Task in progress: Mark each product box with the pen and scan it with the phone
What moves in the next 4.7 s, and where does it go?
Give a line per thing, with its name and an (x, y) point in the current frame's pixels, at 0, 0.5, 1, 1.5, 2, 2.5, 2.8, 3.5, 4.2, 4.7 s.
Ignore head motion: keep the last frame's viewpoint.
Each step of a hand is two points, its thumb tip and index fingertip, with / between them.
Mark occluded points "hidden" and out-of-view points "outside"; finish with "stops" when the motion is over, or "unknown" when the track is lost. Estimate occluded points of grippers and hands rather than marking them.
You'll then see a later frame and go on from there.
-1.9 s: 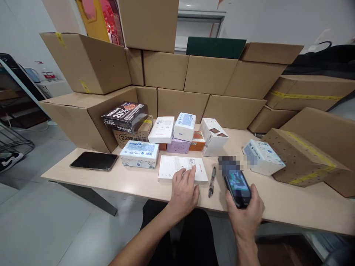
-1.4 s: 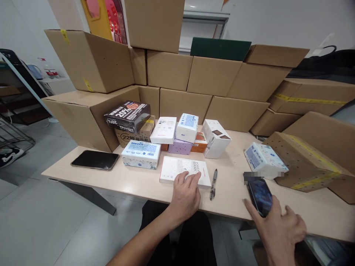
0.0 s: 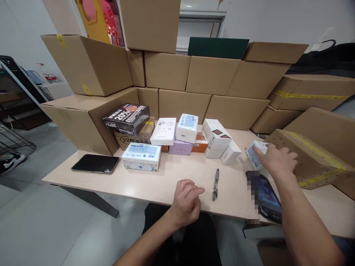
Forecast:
white and blue tissue pack: (260, 155) (283, 145) (195, 168) (196, 168) (194, 167) (195, 171) (195, 170) (194, 175) stops
black and clear pen: (216, 185) (216, 185) (216, 185) (216, 185) (216, 185) (216, 185) (216, 185) (218, 184) (239, 176) (247, 162)
left hand: (194, 199)/(205, 191) (194, 197)/(205, 192) (173, 171)/(169, 160) (173, 169)/(177, 163) (175, 170)/(176, 165) (171, 171)/(170, 165) (172, 170)/(174, 163) (172, 173)/(174, 166) (190, 192)/(198, 185) (212, 187)/(214, 176)
right hand: (250, 145)/(257, 151) (273, 153)/(287, 149) (208, 179)/(202, 167) (212, 171)/(210, 162) (212, 173)/(211, 168) (216, 177)/(216, 170) (217, 174)/(213, 166) (219, 173)/(216, 174) (240, 174)/(236, 165) (229, 163)/(227, 166)

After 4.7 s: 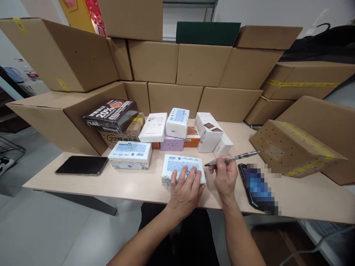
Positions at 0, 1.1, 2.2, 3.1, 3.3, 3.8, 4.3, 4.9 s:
black rugged phone with colorful screen: (257, 188) (257, 188) (257, 188) (235, 182) (216, 181) (202, 181) stops
black and clear pen: (232, 158) (219, 161) (210, 176) (215, 178) stops
left hand: (203, 183)/(203, 172) (202, 186)/(202, 172) (194, 191)/(198, 189) (197, 199)/(204, 185) (196, 201)/(194, 176) (190, 193)/(187, 168) stops
right hand: (219, 158)/(218, 160) (204, 160)/(201, 162) (216, 172)/(210, 163) (229, 191)/(251, 180) (210, 192)/(233, 177) (196, 194)/(218, 180) (194, 194)/(215, 179) (196, 193)/(219, 178)

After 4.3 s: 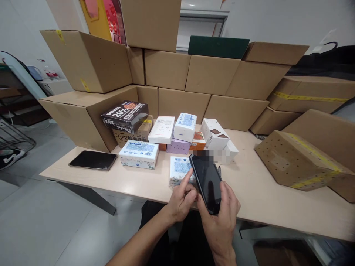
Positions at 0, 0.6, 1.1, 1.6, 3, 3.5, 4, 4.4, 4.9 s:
black rugged phone with colorful screen: (207, 182) (209, 182) (239, 188) (238, 188) (249, 193) stops
perforated cardboard box with yellow tape: (297, 160) (297, 160) (297, 160) (297, 160) (297, 160) (290, 156) (278, 150) (204, 165) (208, 175)
left hand: (194, 192)/(190, 168) (195, 192)/(191, 169) (195, 195)/(194, 173) (196, 197)/(197, 176) (198, 199)/(206, 200) (198, 198)/(206, 200) (187, 195)/(196, 188) (150, 175)/(145, 158) (155, 178)/(162, 167)
right hand: (200, 195)/(221, 182) (202, 195)/(225, 181) (230, 194)/(255, 188) (229, 194)/(250, 190) (269, 155)/(281, 151) unknown

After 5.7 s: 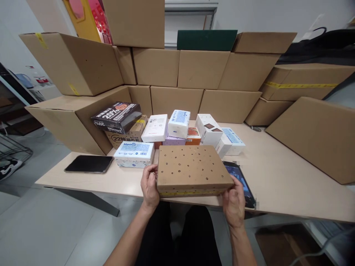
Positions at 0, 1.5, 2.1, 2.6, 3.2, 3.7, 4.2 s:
black and clear pen: hidden hidden (233, 159) (240, 168) (236, 170) (250, 174) (259, 160)
perforated cardboard box with yellow tape: (193, 171) (192, 168) (194, 163) (194, 164) (191, 172) stops
left hand: (152, 173)/(157, 166) (156, 174)/(158, 162) (162, 176)/(162, 163) (158, 174)/(160, 164) (147, 174)/(155, 168) (175, 201)/(183, 196) (197, 193)/(198, 183)
right hand: (231, 189)/(226, 174) (220, 170)/(221, 160) (224, 168)/(222, 162) (227, 167)/(223, 166) (227, 171)/(219, 169) (254, 170)/(253, 159) (237, 152)/(226, 152)

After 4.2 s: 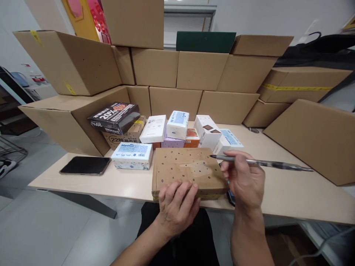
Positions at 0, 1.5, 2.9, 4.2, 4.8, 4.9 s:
black rugged phone with colorful screen: (231, 197) (231, 197) (236, 182) (222, 178) (208, 182) (208, 182)
black and clear pen: (258, 163) (263, 180) hidden hidden hidden hidden
left hand: (196, 195)/(196, 185) (191, 189)/(193, 181) (190, 190)/(193, 181) (192, 188)/(196, 172) (188, 184)/(189, 167) (186, 184)/(190, 166)
right hand: (237, 155)/(225, 155) (242, 163)/(243, 157) (229, 191)/(247, 180) (221, 204)/(238, 183) (196, 199)/(225, 179) (196, 200)/(225, 178)

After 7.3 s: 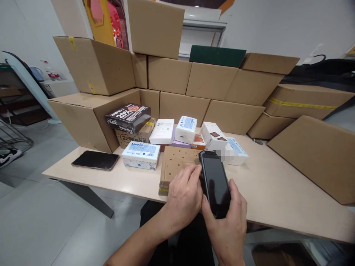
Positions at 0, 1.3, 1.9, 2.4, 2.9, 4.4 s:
black rugged phone with colorful screen: (215, 183) (215, 184) (215, 184) (257, 192) (249, 194) (253, 196)
perforated cardboard box with yellow tape: (187, 170) (187, 170) (187, 170) (187, 170) (187, 170) (301, 167)
left hand: (196, 179)/(202, 166) (198, 180)/(204, 166) (198, 180)/(203, 166) (195, 183)/(203, 172) (165, 172)/(160, 157) (195, 187)/(197, 174)
right hand: (204, 196)/(231, 179) (204, 196)/(232, 179) (203, 196)/(233, 179) (239, 197)/(281, 192) (238, 197)/(260, 192) (271, 182)/(329, 188)

